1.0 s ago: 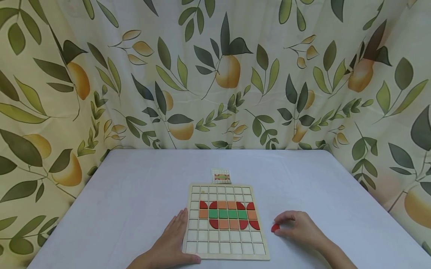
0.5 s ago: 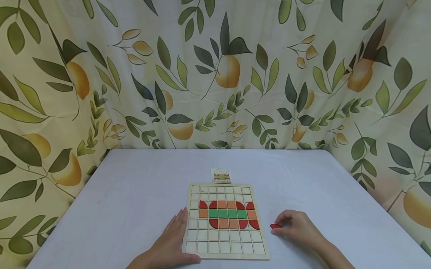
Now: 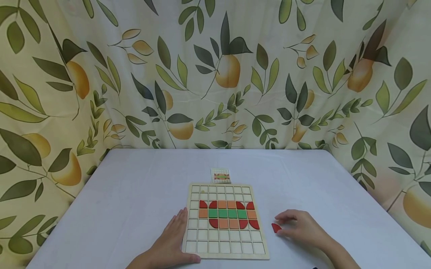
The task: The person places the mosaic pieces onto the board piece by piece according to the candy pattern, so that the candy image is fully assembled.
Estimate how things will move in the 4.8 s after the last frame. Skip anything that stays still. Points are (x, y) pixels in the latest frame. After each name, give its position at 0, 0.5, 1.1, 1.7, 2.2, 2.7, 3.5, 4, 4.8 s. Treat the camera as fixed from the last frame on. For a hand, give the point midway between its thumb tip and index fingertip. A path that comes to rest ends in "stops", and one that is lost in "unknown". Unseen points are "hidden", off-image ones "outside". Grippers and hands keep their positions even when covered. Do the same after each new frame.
red quarter-circle mosaic piece: (276, 228) (273, 226) (274, 228) (273, 231) (273, 232) (267, 227) (246, 223) (232, 223) (210, 225)
right hand: (282, 226) (280, 226) (279, 225) (279, 230) (278, 232) (273, 225) (252, 221) (238, 221) (215, 225)

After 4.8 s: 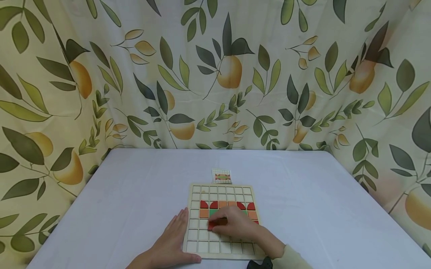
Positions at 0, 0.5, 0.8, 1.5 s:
red quarter-circle mosaic piece: (211, 226) (206, 224) (204, 224) (202, 223)

